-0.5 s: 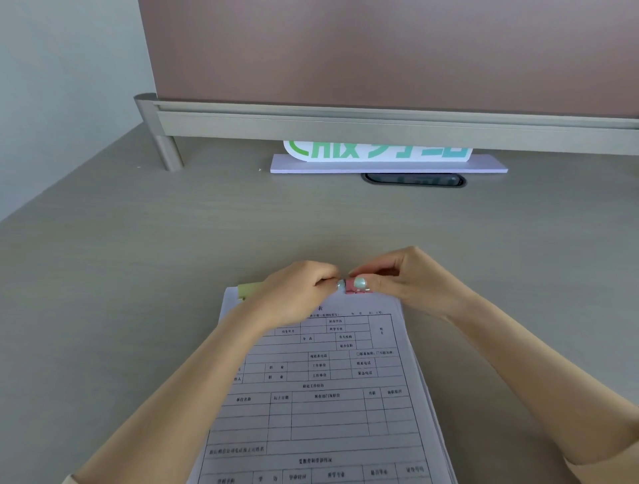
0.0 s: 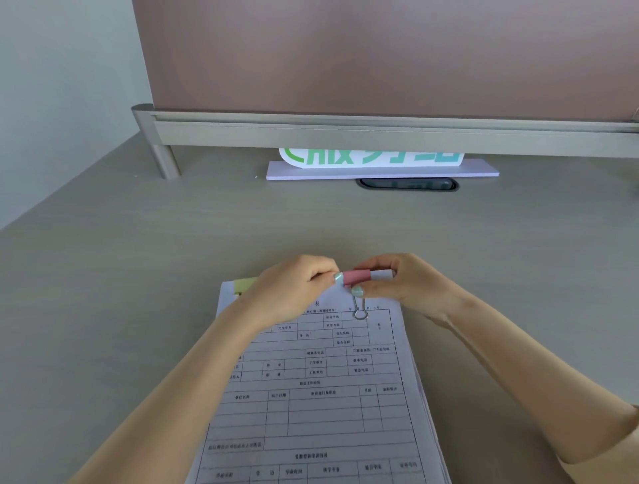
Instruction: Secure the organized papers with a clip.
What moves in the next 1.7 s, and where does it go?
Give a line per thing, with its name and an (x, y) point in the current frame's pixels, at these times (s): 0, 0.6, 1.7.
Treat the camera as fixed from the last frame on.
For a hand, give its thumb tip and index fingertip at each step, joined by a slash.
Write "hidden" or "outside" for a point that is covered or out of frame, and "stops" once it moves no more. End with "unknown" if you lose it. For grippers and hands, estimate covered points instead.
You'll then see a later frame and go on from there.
stack of printed forms: (318, 389) (353, 372) (442, 268)
pink binder clip: (356, 279) (333, 229) (459, 187)
left hand: (334, 270)/(324, 291) (289, 233)/(258, 210) (366, 242)/(371, 219)
right hand: (348, 290)/(341, 278) (375, 292)/(375, 302) (500, 259)/(513, 278)

